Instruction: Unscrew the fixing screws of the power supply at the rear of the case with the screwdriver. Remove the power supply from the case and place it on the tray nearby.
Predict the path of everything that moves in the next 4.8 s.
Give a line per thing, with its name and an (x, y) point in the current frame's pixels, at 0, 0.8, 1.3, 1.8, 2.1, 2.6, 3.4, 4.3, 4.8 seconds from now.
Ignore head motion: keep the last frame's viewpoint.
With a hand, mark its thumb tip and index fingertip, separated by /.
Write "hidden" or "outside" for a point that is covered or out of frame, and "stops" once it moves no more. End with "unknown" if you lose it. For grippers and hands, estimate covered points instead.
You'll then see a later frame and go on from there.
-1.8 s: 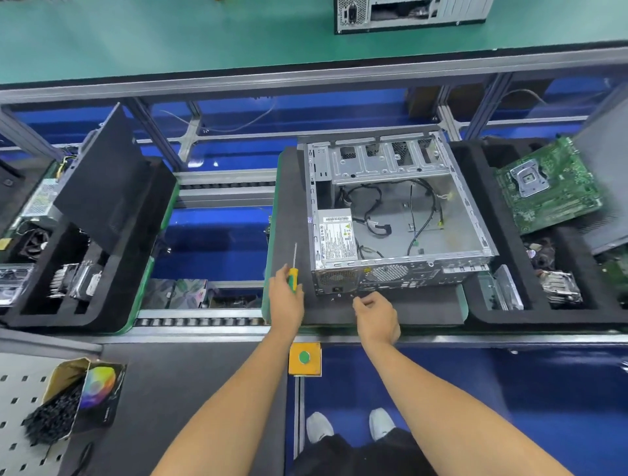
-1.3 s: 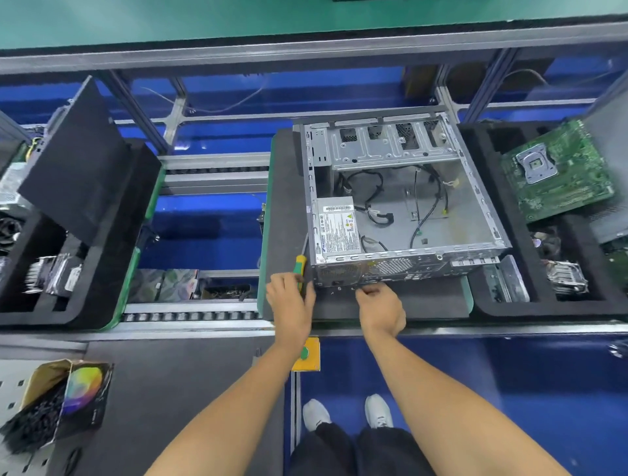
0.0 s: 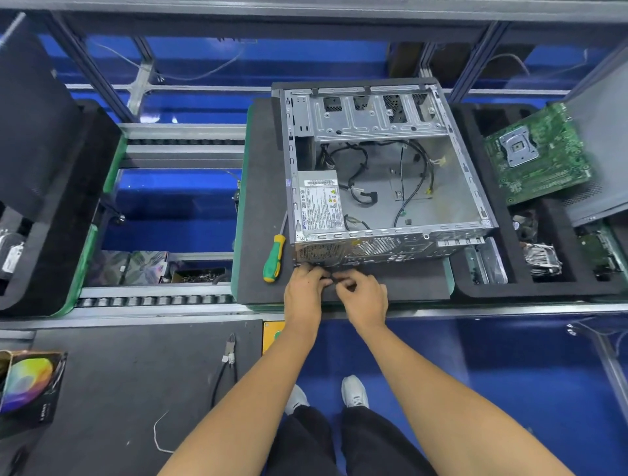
left hand: (327, 281)/(325, 278) (321, 284)/(323, 279) (317, 282)/(318, 278) (317, 286)/(302, 276) (298, 281)/(298, 272) (319, 274)/(309, 275) (314, 277)/(321, 285) (494, 255)/(495, 258) (468, 261)/(463, 263)
right hand: (339, 284)/(335, 276) (328, 280)/(332, 280) (329, 280)/(335, 283) (326, 281)/(330, 285) (321, 285)/(323, 283) (328, 280)/(331, 276) (332, 280)/(338, 284) (551, 227)/(539, 233) (443, 175)/(437, 179)

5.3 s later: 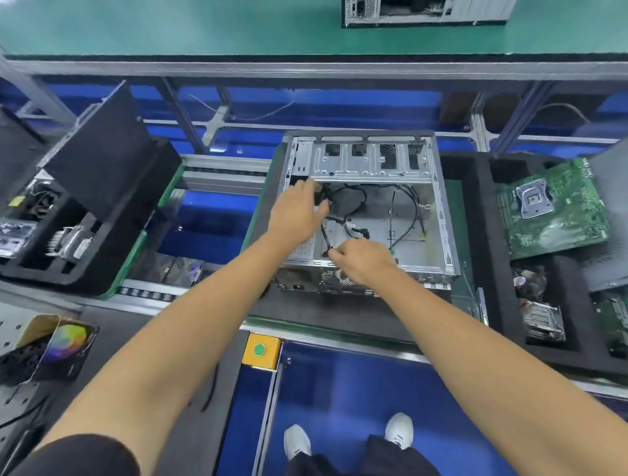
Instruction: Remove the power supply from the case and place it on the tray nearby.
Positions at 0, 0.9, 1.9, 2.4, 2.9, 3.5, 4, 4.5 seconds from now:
grey power supply with cables: (305, 246) (307, 249) (305, 201) (305, 201) (333, 197) (325, 164) (236, 118) (220, 115)
left hand: (324, 201)/(314, 193) (335, 208)/(331, 200) (345, 190)/(330, 164) (361, 195)/(350, 173) (345, 189)/(333, 178) (331, 172)/(327, 174) (304, 154)/(312, 159) (317, 223)/(320, 159)
right hand: (335, 249)/(350, 269) (325, 264)/(342, 271) (328, 269)/(335, 268) (329, 270)/(342, 271) (339, 260)/(330, 237) (339, 224)/(350, 220) (289, 214)/(338, 192) (313, 199)/(335, 169)

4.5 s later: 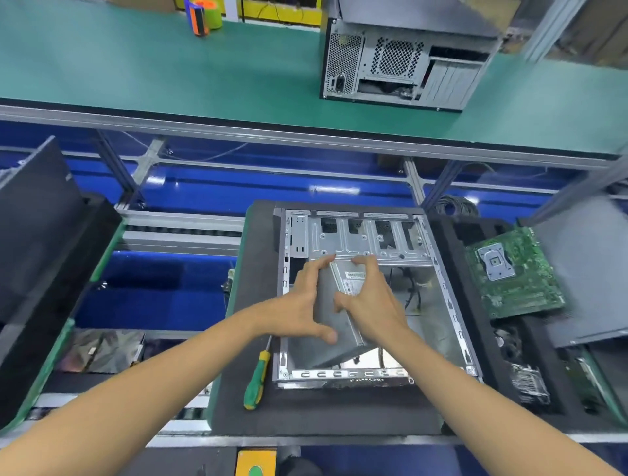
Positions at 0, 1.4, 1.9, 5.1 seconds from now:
grey power supply with cables: (334, 316) hidden outside hidden
left hand: (345, 336)/(334, 253) (408, 160)/(457, 171) (361, 140)/(413, 147) unknown
right hand: (334, 304)/(352, 265) (485, 256)/(460, 226) (431, 249)/(433, 247) unknown

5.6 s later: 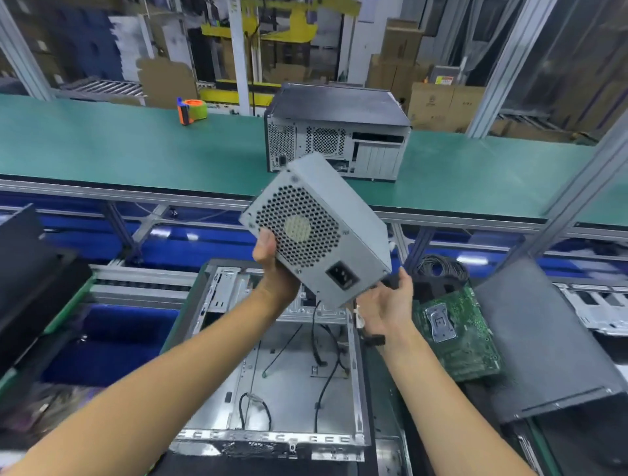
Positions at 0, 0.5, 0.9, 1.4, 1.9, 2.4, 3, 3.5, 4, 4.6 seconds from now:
grey power supply with cables: (318, 230) (374, 266) (409, 291) (413, 302) (414, 308) (398, 315) (389, 326) (385, 315) (386, 326) (382, 321)
left hand: (331, 224)/(294, 206) (337, 291)/(329, 290) (390, 286)/(362, 261) (398, 311)/(408, 266) (372, 291)/(416, 279) (375, 280)/(414, 290) (373, 297)/(404, 303) (386, 342)/(398, 304) (388, 340)/(395, 309) (365, 291)/(369, 288)
right hand: (392, 265)/(359, 260) (413, 271)/(390, 260) (434, 288)/(453, 233) (435, 309)/(439, 262) (441, 330)/(442, 286) (431, 342)/(433, 317) (416, 349)/(410, 329) (409, 347)/(409, 325) (407, 345)/(410, 329) (360, 337)/(360, 334)

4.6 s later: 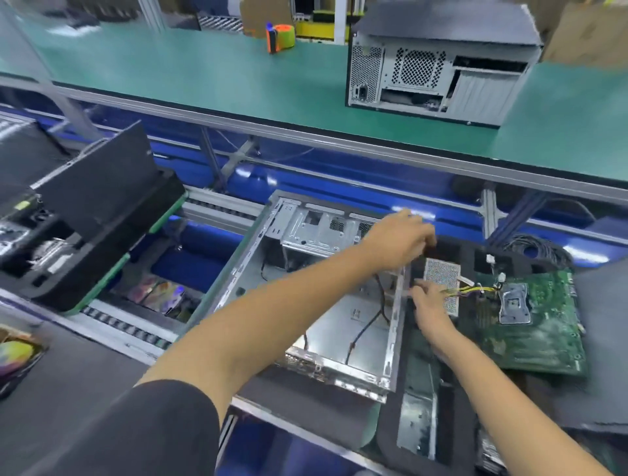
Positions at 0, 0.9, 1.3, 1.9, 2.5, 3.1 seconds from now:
green and yellow screwdriver: hidden (223, 326) (198, 348) (181, 420) (149, 405) (97, 412)
left hand: (424, 243)/(431, 242) (221, 337)/(214, 324) (201, 356)/(189, 353) (167, 433)/(175, 421) (149, 416)/(149, 403) (94, 420)/(90, 410)
right hand: (409, 292)/(410, 289) (384, 304)/(408, 292) (387, 303)/(405, 289) (376, 371)/(406, 348) (343, 379)/(380, 348) (297, 396)/(322, 356)

